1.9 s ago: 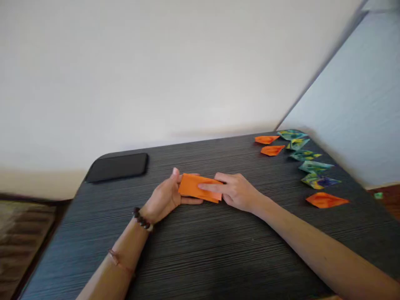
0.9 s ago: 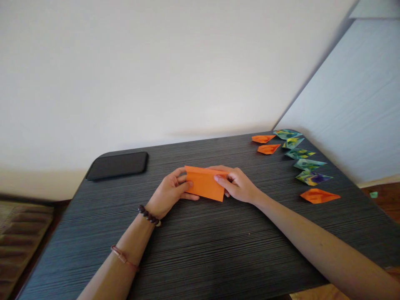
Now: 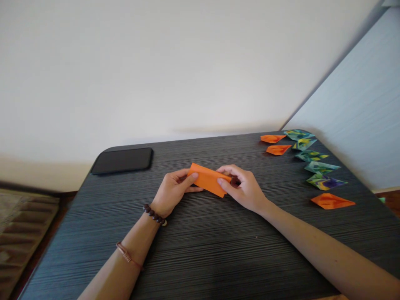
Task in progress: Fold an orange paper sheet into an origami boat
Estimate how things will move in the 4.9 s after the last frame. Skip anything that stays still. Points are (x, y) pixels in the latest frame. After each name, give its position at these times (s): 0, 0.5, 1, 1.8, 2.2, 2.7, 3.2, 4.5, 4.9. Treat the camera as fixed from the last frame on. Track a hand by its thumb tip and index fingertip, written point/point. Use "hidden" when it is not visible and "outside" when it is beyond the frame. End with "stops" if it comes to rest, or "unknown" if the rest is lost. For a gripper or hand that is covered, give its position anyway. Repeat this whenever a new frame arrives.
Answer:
orange paper sheet: (209, 179) (213, 183) (214, 182) (214, 182) (215, 185) (225, 204) (228, 208) (226, 206) (225, 205)
left hand: (200, 175)/(204, 173) (200, 181)/(197, 172) (200, 180)/(198, 172) (200, 181)/(199, 173) (200, 183)/(198, 173) (209, 197)/(209, 194) (213, 201)/(213, 197) (213, 200)/(210, 196) (212, 198)/(208, 196)
right hand: (220, 181)/(217, 174) (224, 180)/(220, 173) (225, 181)/(222, 170) (225, 181)/(221, 169) (225, 183)/(219, 170) (216, 195)/(214, 194) (214, 193)/(213, 194) (213, 191)/(211, 192) (212, 190)/(212, 192)

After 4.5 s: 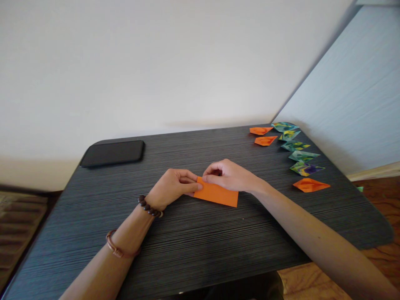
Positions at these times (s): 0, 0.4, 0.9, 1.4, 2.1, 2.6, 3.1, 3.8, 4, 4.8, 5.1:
orange paper sheet: (216, 193) (215, 193) (216, 194) (213, 199) (196, 184) (196, 189) (204, 190) (205, 180) (206, 179) (201, 188) (203, 194)
left hand: (203, 188)/(202, 185) (203, 186)/(199, 185) (201, 179)/(200, 185) (199, 179)/(198, 184) (182, 169)/(180, 173) (196, 182)/(198, 182) (188, 181)/(190, 184) (198, 182)/(204, 178) (200, 184)/(205, 180) (199, 182)/(202, 182) (200, 186)/(204, 187)
right hand: (204, 179)/(203, 181) (203, 179)/(203, 181) (202, 181)/(202, 183) (202, 182)/(201, 185) (215, 180)/(217, 185) (210, 184)/(212, 188) (219, 183)/(224, 185) (216, 169)/(218, 171) (214, 174)/(217, 171) (214, 177)/(212, 179) (211, 184)/(210, 187)

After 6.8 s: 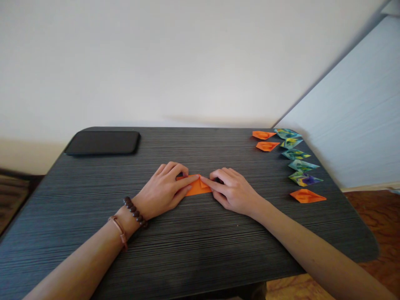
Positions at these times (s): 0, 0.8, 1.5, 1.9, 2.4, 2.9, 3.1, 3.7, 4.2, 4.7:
orange paper sheet: (198, 187) (197, 187) (202, 185) (201, 186) (204, 185) (197, 184) (196, 189) (193, 199) (200, 182) (196, 194)
left hand: (189, 187)/(199, 178) (189, 186)/(202, 175) (201, 185)/(203, 177) (202, 186)/(202, 177) (202, 185)/(202, 177) (201, 185)/(199, 177) (198, 183)/(196, 181) (196, 184)/(197, 189) (194, 180)/(193, 177) (197, 181)/(201, 178)
right hand: (214, 189)/(201, 180) (213, 191)/(202, 181) (223, 196)/(213, 188) (211, 183)/(204, 179) (225, 193)/(217, 188) (211, 180)/(206, 173) (208, 183)/(205, 179) (209, 189)/(208, 192) (216, 180)/(215, 184) (211, 182)/(209, 184)

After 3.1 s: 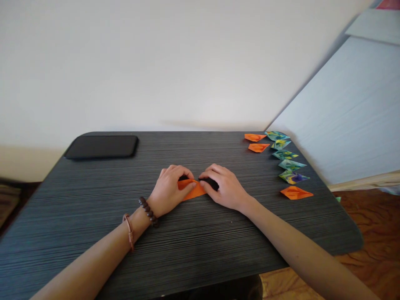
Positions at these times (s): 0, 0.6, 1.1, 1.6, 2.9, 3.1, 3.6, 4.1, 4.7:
orange paper sheet: (192, 189) (189, 198) (195, 182) (192, 193) (198, 176) (199, 174) stops
right hand: (203, 183)/(200, 179) (204, 188)/(203, 191) (211, 180)/(210, 183) (206, 182)/(204, 184) (207, 183)/(201, 178) (202, 192)/(200, 180) (205, 188)/(202, 186) (206, 188)/(202, 184) (207, 184)/(206, 184)

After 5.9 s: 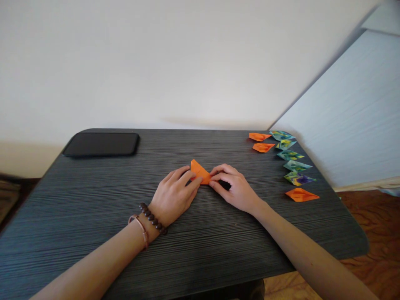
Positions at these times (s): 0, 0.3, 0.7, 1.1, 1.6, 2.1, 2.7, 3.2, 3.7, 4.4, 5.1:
left hand: (198, 187)/(201, 182) (199, 186)/(200, 184) (197, 188)/(200, 186) (196, 188)/(203, 185) (195, 192)/(204, 185) (194, 193)/(202, 184) (194, 194)/(202, 185) (192, 193)/(202, 185) (188, 194)/(203, 187) (196, 186)/(198, 183) (192, 179)/(197, 168)
right hand: (212, 183)/(210, 184) (211, 182)/(214, 184) (209, 183)/(215, 185) (210, 182)/(216, 185) (210, 182)/(215, 185) (210, 184)/(213, 180) (216, 185)/(215, 176) (220, 184)/(216, 175) (215, 185)/(215, 177) (217, 181)/(208, 170) (208, 182)/(205, 175)

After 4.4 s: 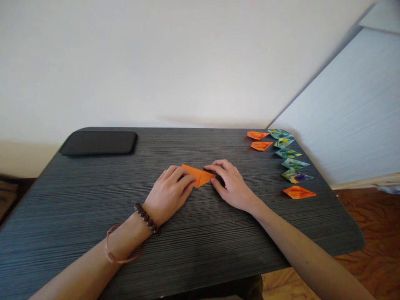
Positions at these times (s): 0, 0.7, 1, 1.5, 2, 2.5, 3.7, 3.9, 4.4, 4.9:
orange paper sheet: (198, 176) (197, 179) (197, 180) (196, 184) (198, 190) stops
left hand: (193, 184)/(196, 181) (190, 177)/(195, 166) (191, 179)/(197, 168) (192, 182)/(195, 176) (191, 184)/(190, 182) (189, 186)/(193, 185) (183, 201)/(197, 190) (184, 201)/(195, 189) (194, 187)/(185, 192) (194, 187)/(193, 185)
right hand: (215, 179)/(206, 169) (206, 180)/(203, 174) (207, 180)/(202, 174) (206, 179)/(202, 179) (205, 185)/(201, 182) (206, 186)/(202, 184) (218, 194)/(208, 187) (223, 194)/(215, 187) (208, 184)/(213, 183) (211, 182)/(213, 178)

